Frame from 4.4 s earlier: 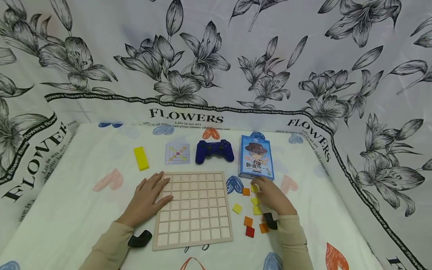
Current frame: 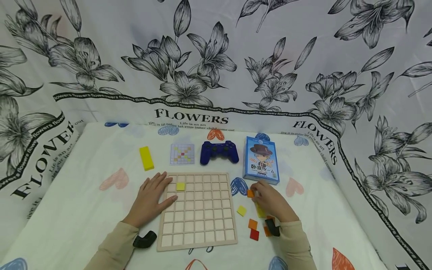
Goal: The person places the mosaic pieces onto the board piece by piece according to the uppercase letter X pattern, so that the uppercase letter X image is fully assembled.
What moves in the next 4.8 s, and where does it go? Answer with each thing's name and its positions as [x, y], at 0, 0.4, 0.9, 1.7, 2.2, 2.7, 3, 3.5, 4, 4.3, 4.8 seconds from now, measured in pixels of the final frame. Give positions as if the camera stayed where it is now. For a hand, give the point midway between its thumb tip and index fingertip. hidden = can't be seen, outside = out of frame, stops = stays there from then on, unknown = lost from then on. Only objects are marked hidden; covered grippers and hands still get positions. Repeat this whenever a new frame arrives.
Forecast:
orange square tile: [250, 193] [251, 193] [241, 187] [215, 186] stops
yellow square tile: [258, 205] [258, 205] hidden hidden hidden hidden hidden [260, 202] [259, 201] [256, 198] [221, 188]
right hand: [246, 196] [247, 196] [238, 190] [211, 188] [211, 188] [212, 188] [233, 191] [257, 205] [256, 205] [253, 202] [219, 193]

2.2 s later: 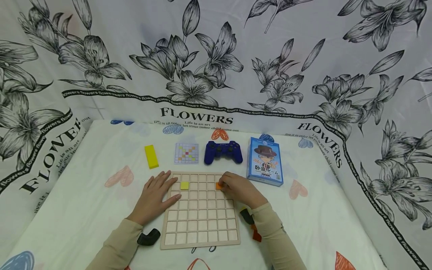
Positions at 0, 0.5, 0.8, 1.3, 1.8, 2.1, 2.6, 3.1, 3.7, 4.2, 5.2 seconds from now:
yellow square tile: hidden hidden hidden [264, 203] [263, 202] [260, 199] [225, 188] [197, 193] [192, 193] stops
right hand: [215, 188] [216, 188] [237, 191] [261, 206] [260, 206] [257, 203] [223, 193] [193, 197] [188, 197] [190, 196] [266, 227]

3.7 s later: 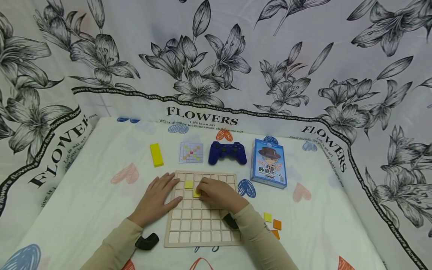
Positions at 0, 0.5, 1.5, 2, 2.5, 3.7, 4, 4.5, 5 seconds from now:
orange square tile: [277, 224] [277, 224] [278, 224] [278, 223] [263, 206] [215, 194] stops
right hand: [193, 196] [195, 196] [270, 229] [273, 228] [260, 213] [212, 197] [211, 198] [226, 201] [263, 227]

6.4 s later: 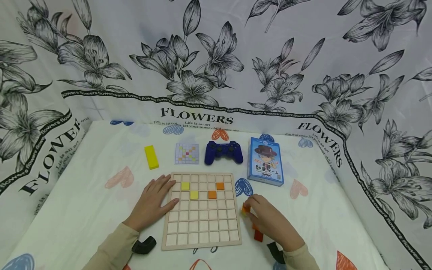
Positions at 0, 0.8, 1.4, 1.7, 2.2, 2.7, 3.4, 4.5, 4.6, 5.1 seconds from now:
orange square tile: [246, 208] [204, 204] stops
yellow square tile: [265, 215] [265, 215] [265, 215] [265, 215] [265, 215] [265, 214] [223, 199] [194, 215] stops
right hand: [242, 214] [199, 208] [197, 209] [205, 207] [260, 214] [261, 217] [221, 204] [189, 218] stops

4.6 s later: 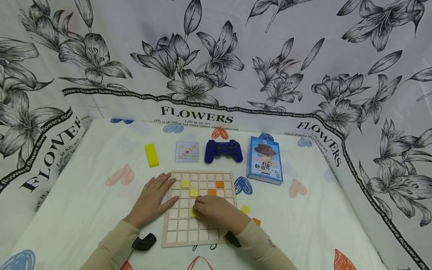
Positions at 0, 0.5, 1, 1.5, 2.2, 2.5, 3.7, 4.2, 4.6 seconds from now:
orange square tile: [257, 222] [257, 222] [257, 222] [257, 223] [256, 218] [253, 217] [213, 212] stops
right hand: [189, 216] [189, 215] [239, 213] [254, 226] [251, 223] [250, 223] [209, 216] [208, 216] [218, 213]

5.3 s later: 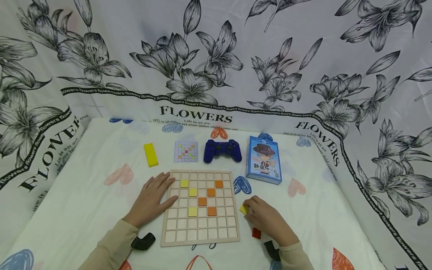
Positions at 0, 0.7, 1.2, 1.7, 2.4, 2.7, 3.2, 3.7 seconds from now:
yellow square tile: [244, 209] [226, 208] [195, 217] [182, 225] stops
red square tile: [257, 233] [257, 233] [257, 233] [257, 233] [257, 233] [257, 233] [257, 232] [250, 222]
right hand: [240, 213] [223, 212] [191, 221] [178, 229] [179, 227] [208, 224] [251, 236] [244, 226]

